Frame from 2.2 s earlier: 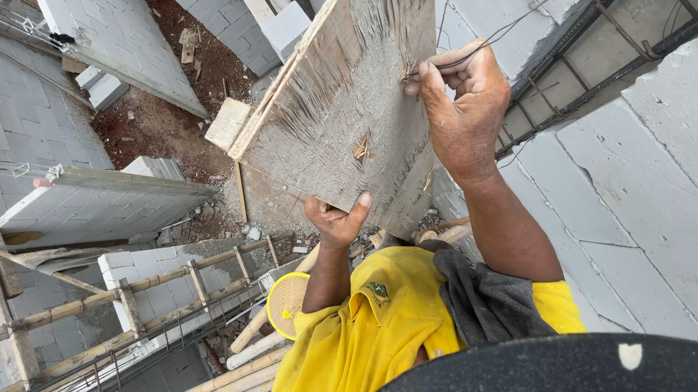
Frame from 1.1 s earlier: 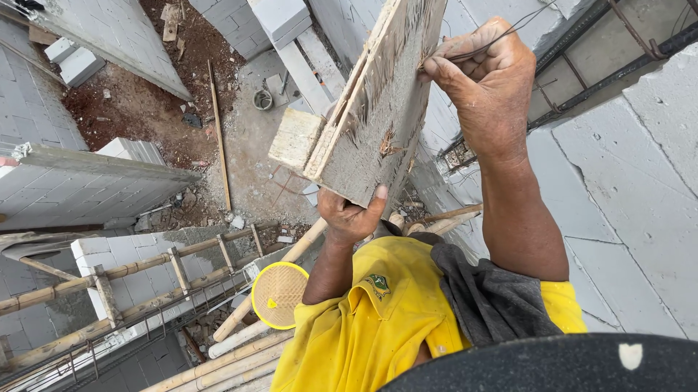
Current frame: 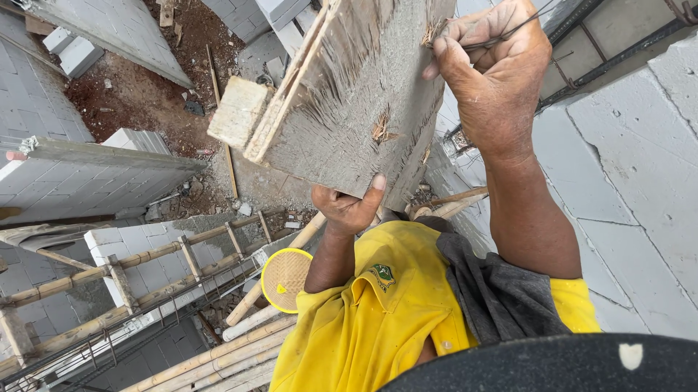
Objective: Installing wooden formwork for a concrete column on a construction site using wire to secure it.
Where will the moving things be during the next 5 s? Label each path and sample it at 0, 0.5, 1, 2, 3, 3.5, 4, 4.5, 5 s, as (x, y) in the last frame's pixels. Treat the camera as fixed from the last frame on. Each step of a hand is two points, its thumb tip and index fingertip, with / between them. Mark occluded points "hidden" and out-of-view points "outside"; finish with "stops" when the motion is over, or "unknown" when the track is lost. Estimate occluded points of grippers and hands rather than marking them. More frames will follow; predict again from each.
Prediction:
plywood formwork panel: (354, 98) (371, 105) (379, 105) (380, 105) (424, 100) (407, 100) (395, 90) (431, 68) (408, 56)
black tie wire: (504, 36) (481, 30) (485, 51) (497, 52) (483, 32) (481, 36) (491, 34) outside outside
left hand: (378, 179)/(368, 166) (390, 182)/(378, 165) (389, 180)/(370, 161) (385, 182)/(372, 167) (402, 180)/(385, 160) (400, 180)/(361, 156) (398, 171)/(346, 162) (419, 162)/(399, 140) (409, 130)/(397, 110)
right hand: (442, 36)/(465, 35) (437, 27)/(456, 34) (437, 55)/(437, 48) (449, 49)/(453, 54) (459, 44)/(464, 57) (450, 43)/(456, 77) outside/(527, 12) outside/(490, 14) (631, 1)/outside

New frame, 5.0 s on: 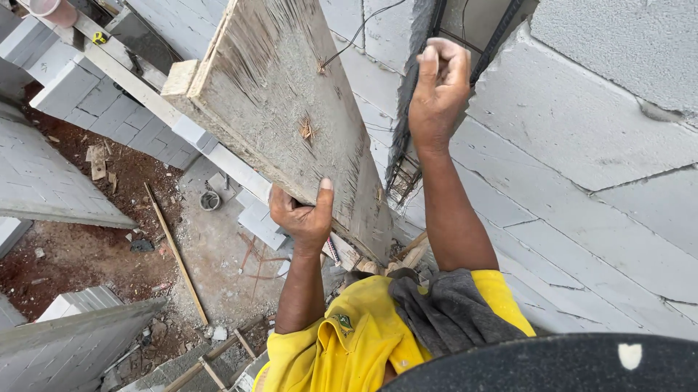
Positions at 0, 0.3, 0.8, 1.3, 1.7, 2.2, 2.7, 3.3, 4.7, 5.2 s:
plywood formwork panel: (300, 131) (304, 126) (300, 122) (299, 132) (305, 132) (309, 135) (315, 138) (310, 132) (281, 130) (288, 133)
black tie wire: (465, 16) (465, 16) (450, 38) (427, 88) (431, 99) (409, 125) (399, 123) (396, 91) (385, 84) (380, 86)
left hand: (325, 182)/(309, 170) (327, 186)/(313, 176) (325, 184)/(309, 173) (323, 184)/(308, 171) (330, 182)/(314, 170) (329, 182)/(315, 172) (334, 180)/(315, 163) stops
right hand: (428, 50)/(425, 49) (458, 15)/outside (444, 47)/(439, 45) (422, 96)/(412, 100) (419, 117)/(413, 97) (398, 139)/(391, 139) (390, 136)/(388, 134) (370, 115)/(371, 107) (352, 118)/(357, 114) (354, 112)/(359, 109)

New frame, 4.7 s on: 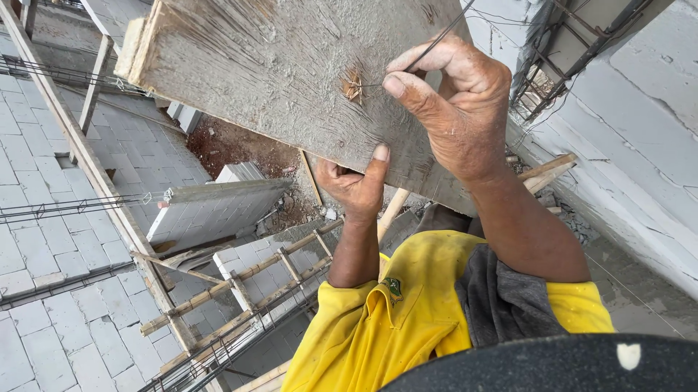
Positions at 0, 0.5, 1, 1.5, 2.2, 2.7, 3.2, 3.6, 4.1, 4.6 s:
plywood formwork panel: (322, 82) (332, 83) (334, 86) (349, 83) (379, 78) (388, 70) (389, 75) (391, 71) stops
black tie wire: (434, 44) (426, 47) (431, 54) (440, 50) (459, 42) (458, 44) (483, 33) (463, 64) (425, 78) (420, 85)
left hand: (382, 152)/(358, 131) (382, 149)/(361, 131) (384, 147)/(358, 130) (393, 148)/(370, 127) (411, 146)/(386, 119) (418, 145)/(393, 124) stops
right hand: (393, 84)/(401, 77) (393, 77)/(403, 72) (402, 76)/(410, 73) (408, 79)/(412, 77) (403, 79)/(416, 82) (409, 77)/(416, 84) (433, 65)/(425, 86) (424, 63)/(464, 54) (422, 68)/(434, 74) (428, 83)/(435, 85)

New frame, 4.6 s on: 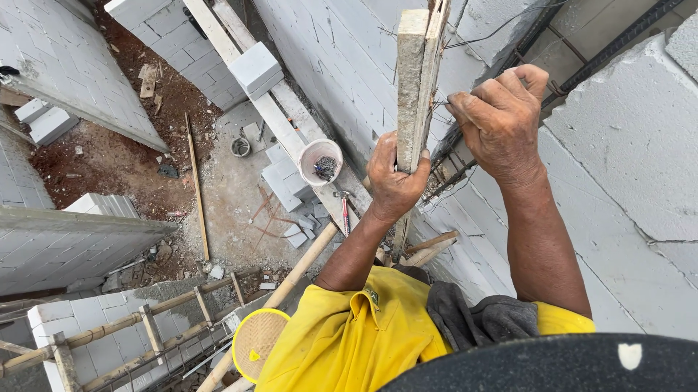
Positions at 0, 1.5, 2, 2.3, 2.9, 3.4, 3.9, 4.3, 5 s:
plywood formwork panel: (420, 93) (455, 68) (467, 68) (466, 60) (471, 66) (480, 62) (495, 60) (503, 52) (488, 75)
black tie wire: (442, 103) hidden (446, 78) (453, 79) (461, 73) (469, 69) (470, 60) (482, 76) (500, 57)
left hand: (424, 153)/(412, 136) (457, 143)/(431, 123) (424, 128)/(415, 88) (455, 92)/(450, 68) (462, 84)/(456, 78) (440, 74)/(435, 80) (433, 67)/(430, 69) (441, 106)/(435, 112) (559, 37)/(535, 44)
right hand: (447, 103)/(453, 105) (419, 137)/(461, 88) (464, 118)/(503, 73) (470, 114)/(498, 71) (474, 110)/(510, 67) (485, 102)/(541, 52) (510, 90)/(546, 57) (518, 85)/(549, 59) (521, 87)/(552, 68)

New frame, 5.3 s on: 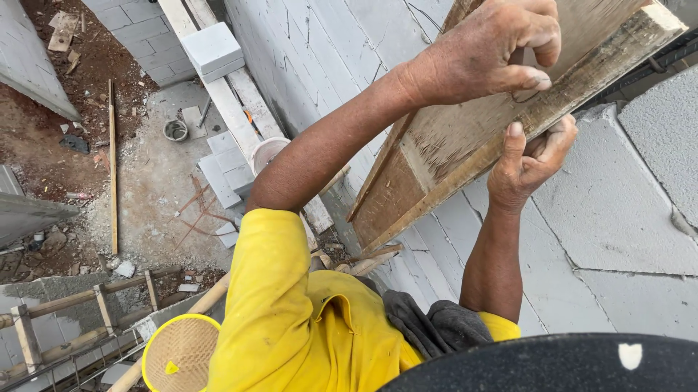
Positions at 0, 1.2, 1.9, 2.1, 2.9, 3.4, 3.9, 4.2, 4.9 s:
plywood formwork panel: (480, 120) (484, 109) (474, 109) (481, 104) (483, 111) (492, 104) (499, 101) (495, 93) (482, 129)
black tie wire: (415, 74) (466, 55) (453, 49) (464, 43) (466, 31) (467, 23) (467, 23) (467, 23) hidden
black tie wire: (526, 89) (511, 105) (511, 105) (511, 105) (511, 105) (511, 97) (511, 94) (513, 90) (521, 101)
left hand: (552, 86)/(535, 71) (434, 57)/(439, 63) (438, 43)/(420, 31) (463, 6)/(454, 12) (481, 81)/(485, 61) (499, 128)/(509, 104) (497, 119)/(503, 113) (498, 131)/(508, 120) (457, 137)/(499, 133)
right hand: (518, 126)/(543, 113) (515, 129)/(540, 117) (518, 125)/(539, 112) (513, 128)/(536, 113) (508, 127)/(531, 116) (512, 129)/(536, 119) (513, 127)/(539, 116) (517, 124)/(545, 112) (533, 128)/(558, 120)

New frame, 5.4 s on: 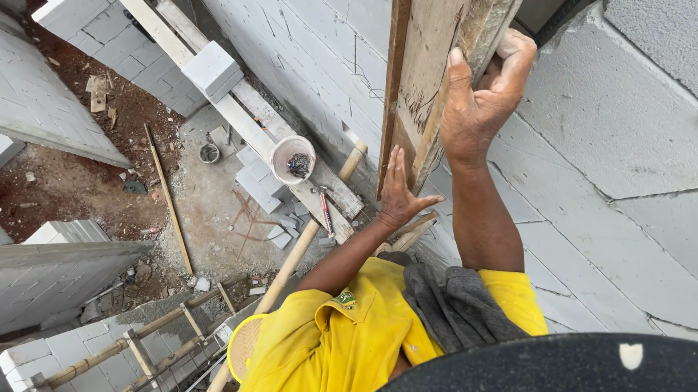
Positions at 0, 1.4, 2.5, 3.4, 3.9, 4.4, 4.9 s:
plywood formwork panel: (431, 76) (368, 63) (334, 21) (360, 57) (349, 46) (344, 46) (338, 46)
thin tie wire: hidden (427, 77) (397, 63) (446, 88) (430, 101) (457, 107) (463, 119)
left hand: (444, 201)/(402, 149) (416, 166)/(404, 153) (410, 166)/(400, 156) (411, 166)/(402, 154) (403, 162)/(395, 154) stops
right hand: (454, 55)/(482, 41) (451, 119)/(447, 114) (420, 67)/(414, 67) (437, 92)/(437, 81) (399, 114)/(395, 115) (431, 117)/(424, 117) (437, 137)/(431, 133)

